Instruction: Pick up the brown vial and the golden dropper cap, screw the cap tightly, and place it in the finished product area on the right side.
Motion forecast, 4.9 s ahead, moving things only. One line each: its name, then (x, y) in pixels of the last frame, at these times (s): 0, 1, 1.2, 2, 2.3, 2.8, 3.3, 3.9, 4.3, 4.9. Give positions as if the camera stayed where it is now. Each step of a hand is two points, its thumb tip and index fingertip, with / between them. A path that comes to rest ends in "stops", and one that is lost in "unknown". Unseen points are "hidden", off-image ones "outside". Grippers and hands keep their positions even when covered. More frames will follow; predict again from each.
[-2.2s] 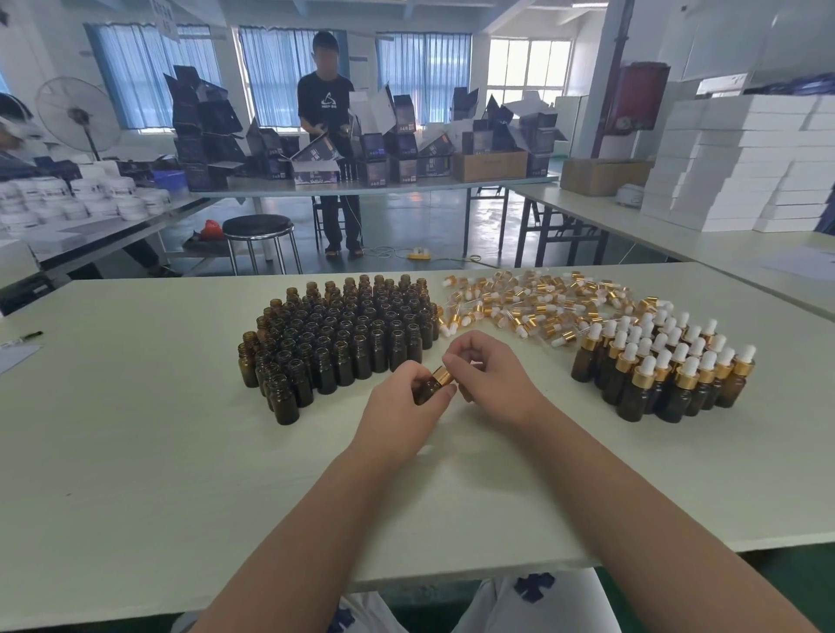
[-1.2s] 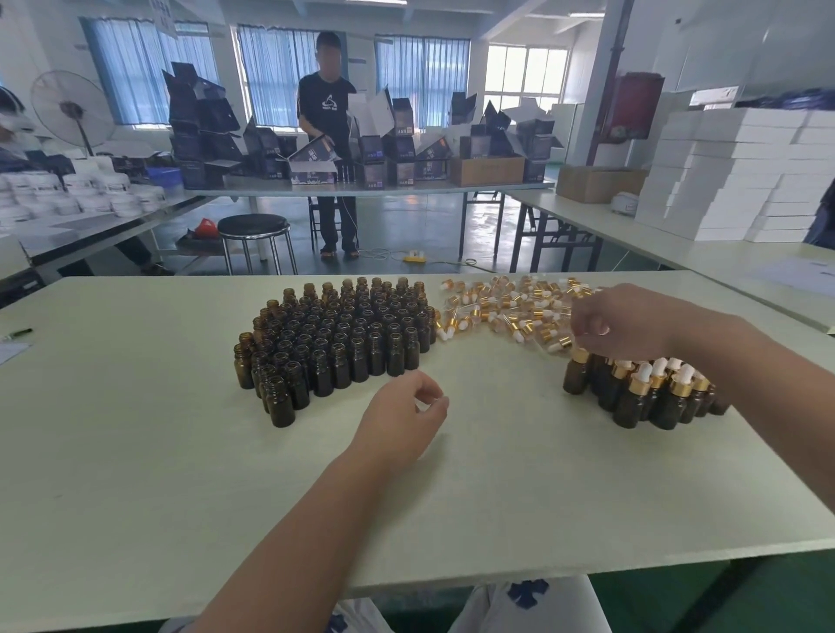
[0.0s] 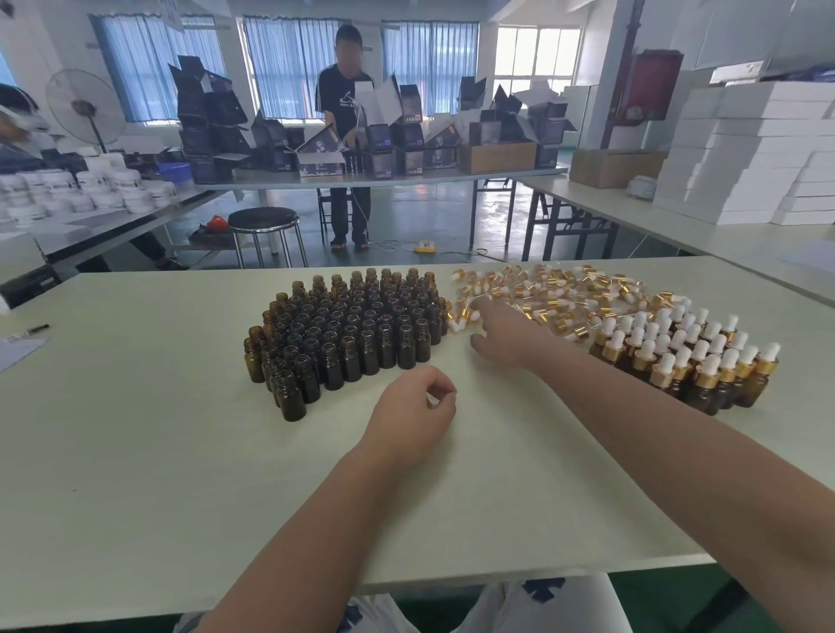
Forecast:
brown glass vial: (406, 346) (406, 346) (406, 347) (424, 370) (419, 373) (415, 371) (415, 372) (415, 374) stops
golden dropper cap: hidden (493, 321) (495, 327) (480, 320) (472, 324) (459, 331) (434, 355) (435, 361) (438, 365) (438, 369)
left hand: (448, 393)/(456, 393) (421, 370)/(384, 309) (423, 366)/(394, 309) (429, 360)/(420, 353) (424, 359)/(415, 357) (434, 372)/(425, 361) (438, 371)/(425, 361) (440, 374)/(428, 362) stops
right hand: (476, 335)/(474, 300) (492, 326)/(494, 322) (489, 325)/(491, 329) (478, 312)/(479, 308) (483, 311)/(478, 307) (472, 315)/(470, 314) (444, 337)/(442, 340) (438, 333)/(449, 352) (439, 328)/(467, 363) (445, 338)/(472, 369)

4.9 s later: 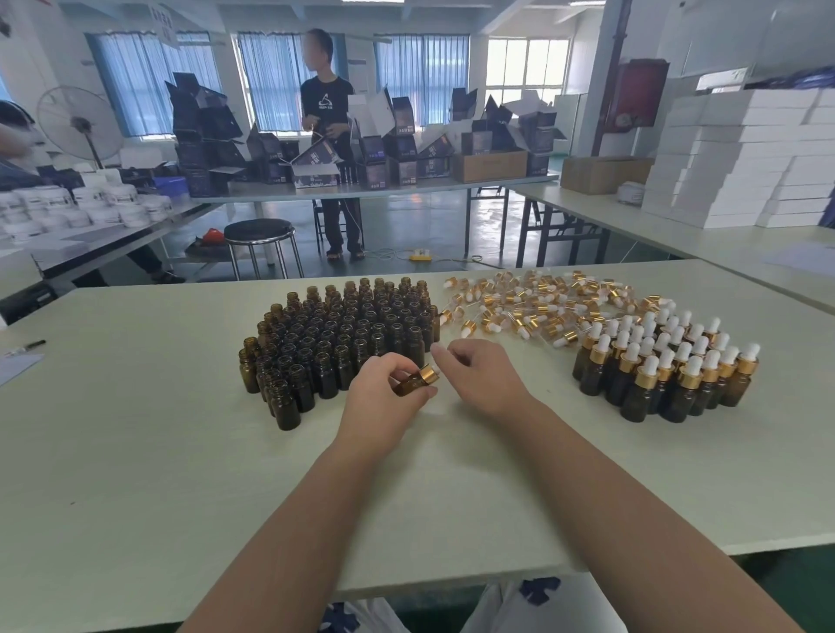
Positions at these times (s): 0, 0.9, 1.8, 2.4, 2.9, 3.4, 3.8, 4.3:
brown glass vial: (408, 385) (409, 385) (492, 379) (603, 384) (600, 389) stops
golden dropper cap: (429, 375) (430, 375) (496, 351) (610, 358) (609, 364) hidden hidden hidden
left hand: (433, 386)/(423, 372) (435, 385)/(428, 373) (396, 356)/(403, 352) (397, 367)/(411, 369) (396, 369)/(412, 371) (397, 369)/(401, 354) (401, 372)/(406, 356) (403, 374)/(409, 358)
right hand: (435, 344)/(463, 374) (430, 345)/(462, 378) (485, 334)/(495, 337) (602, 347)/(608, 343) (602, 354)/(603, 343) (496, 342)/(478, 310) (479, 341)/(465, 312) (458, 340)/(462, 325)

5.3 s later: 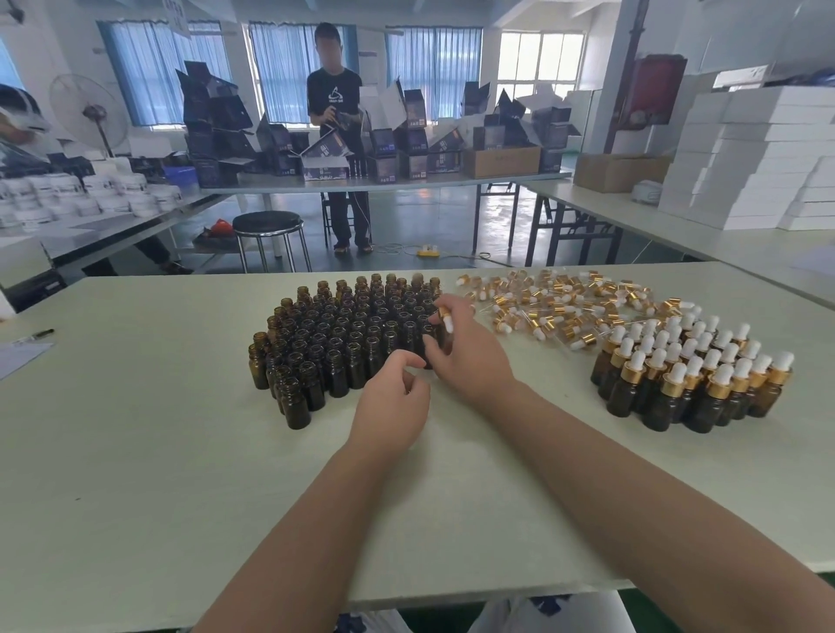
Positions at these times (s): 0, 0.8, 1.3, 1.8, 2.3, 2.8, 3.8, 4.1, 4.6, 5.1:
brown glass vial: (432, 346) (419, 368) (424, 376) (430, 382) (433, 384) (429, 382) (431, 384) stops
golden dropper cap: (445, 318) (452, 328) (483, 346) (477, 355) (461, 367) (456, 365) (457, 370) (458, 372) (460, 375) (467, 373)
left hand: (416, 377)/(429, 365) (434, 372)/(429, 357) (442, 373)/(436, 367) (453, 385)/(447, 362) (463, 387)/(459, 370) (456, 382)/(453, 369) (458, 386)/(453, 370) (459, 387)/(453, 370) (461, 389)/(464, 377) (460, 382)/(460, 376)
right hand: (425, 337)/(434, 304) (420, 352)/(433, 314) (489, 315)/(457, 343) (483, 318)/(464, 352) (459, 337)/(462, 355) (459, 341)/(455, 353) (466, 345)/(469, 366) (466, 336)/(486, 377) (466, 346)/(487, 379) (469, 354)/(480, 367)

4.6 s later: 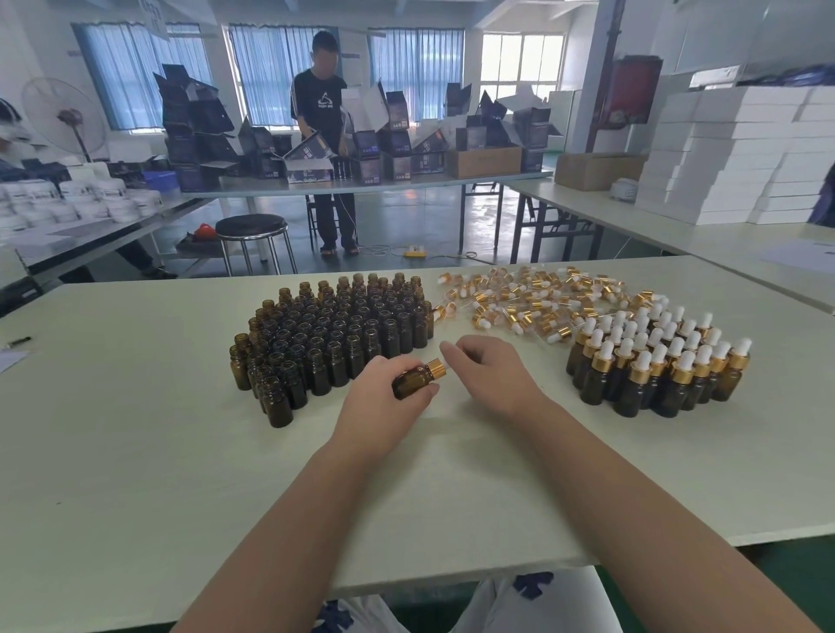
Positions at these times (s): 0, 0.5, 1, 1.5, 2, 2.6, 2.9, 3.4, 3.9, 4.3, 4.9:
brown glass vial: (411, 381) (416, 378) (560, 382) (612, 398) stops
golden dropper cap: (437, 369) (443, 367) (570, 352) (620, 372) stops
left hand: (439, 383)/(441, 370) (438, 376)/(437, 370) (437, 378)/(438, 375) (430, 388)/(437, 379) (431, 389)/(436, 379) (431, 387)/(435, 378) (420, 376)/(422, 358) (410, 369)/(407, 344) (411, 369)/(414, 353) (410, 369)/(417, 359) (419, 366)/(402, 337)
right hand: (444, 341)/(464, 372) (446, 348)/(457, 361) (549, 331)/(558, 334) (602, 354)/(609, 355) (604, 350)/(612, 353) (577, 339)/(577, 336) (482, 311)/(475, 280) (481, 335)/(471, 306) (448, 288)/(443, 287) (426, 309)/(422, 289) (430, 306)/(430, 282)

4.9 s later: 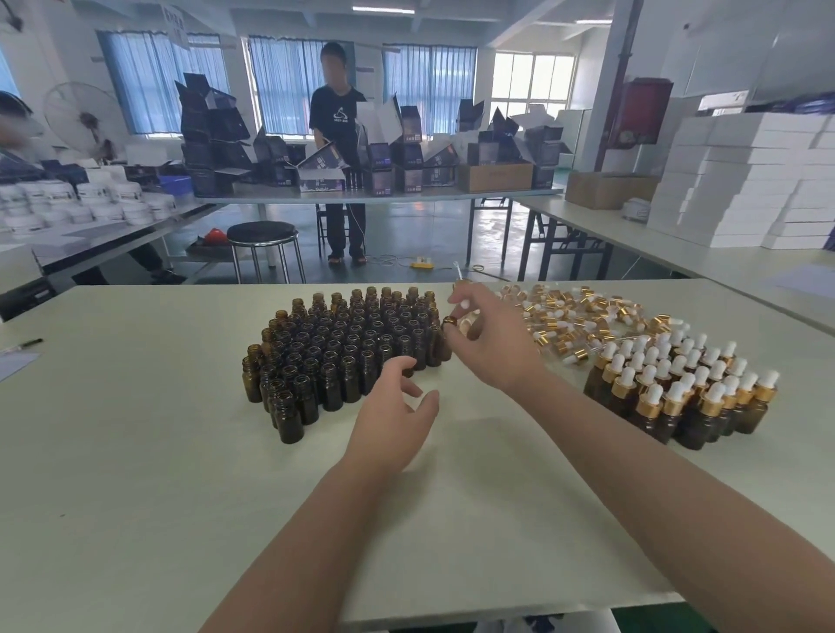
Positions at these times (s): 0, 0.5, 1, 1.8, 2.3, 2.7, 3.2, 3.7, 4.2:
brown glass vial: (446, 339) (411, 386) (410, 382) (419, 395) (423, 398) stops
golden dropper cap: (465, 303) (447, 341) (458, 351) (441, 370) (440, 383) (444, 390) stops
left hand: (435, 385)/(418, 355) (425, 385)/(423, 390) (432, 369)/(417, 381) (443, 388)/(436, 396) (451, 393)/(445, 383) (452, 399)/(448, 382) (451, 400)/(446, 380) (454, 403)/(446, 388) (456, 405)/(447, 391)
right hand: (447, 323)/(449, 300) (426, 368)/(431, 336) (459, 346)/(448, 333) (453, 353)/(441, 347) (446, 362)/(442, 380) (446, 361)/(478, 402) (456, 370)/(458, 385) (451, 358)/(483, 399) (451, 368)/(474, 400)

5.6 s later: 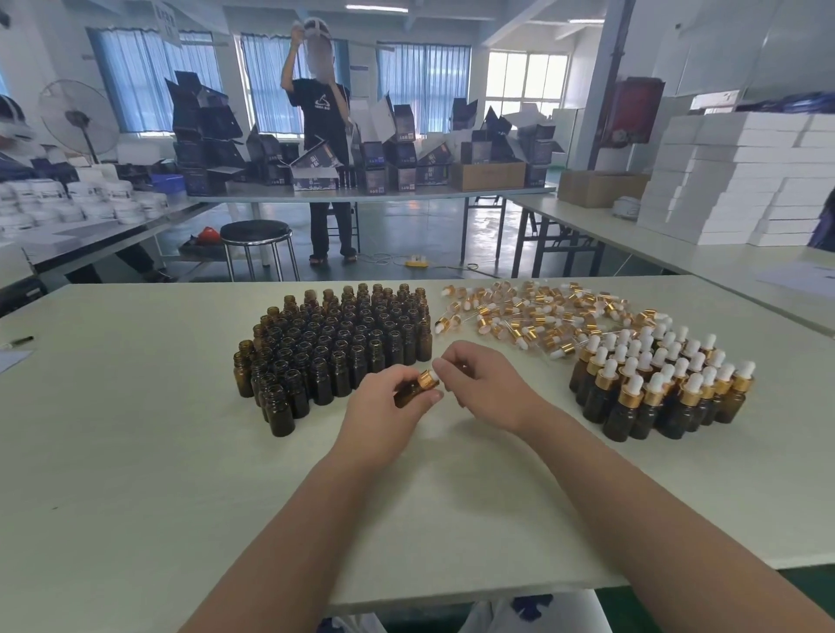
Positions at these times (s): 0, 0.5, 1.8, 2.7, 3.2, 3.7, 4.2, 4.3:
brown glass vial: (407, 393) (506, 388) (564, 384) stops
golden dropper cap: (428, 380) (514, 360) (574, 358) stops
brown glass vial: (424, 342) (424, 342) (424, 342) (424, 342) (423, 340) (437, 362) (407, 384) (411, 386)
left hand: (440, 390)/(434, 389) (437, 374)/(439, 398) (432, 383)/(434, 392) (427, 383)/(431, 389) (425, 385)/(431, 395) (433, 384)/(421, 366) (418, 385)/(417, 393) (421, 386)/(423, 394)
right hand: (434, 359)/(443, 380) (506, 346)/(507, 348) (526, 321)/(527, 315) (529, 318)/(527, 310) (434, 331)/(424, 309) (431, 343)/(436, 334) (430, 340)/(419, 334) (438, 341)/(428, 320)

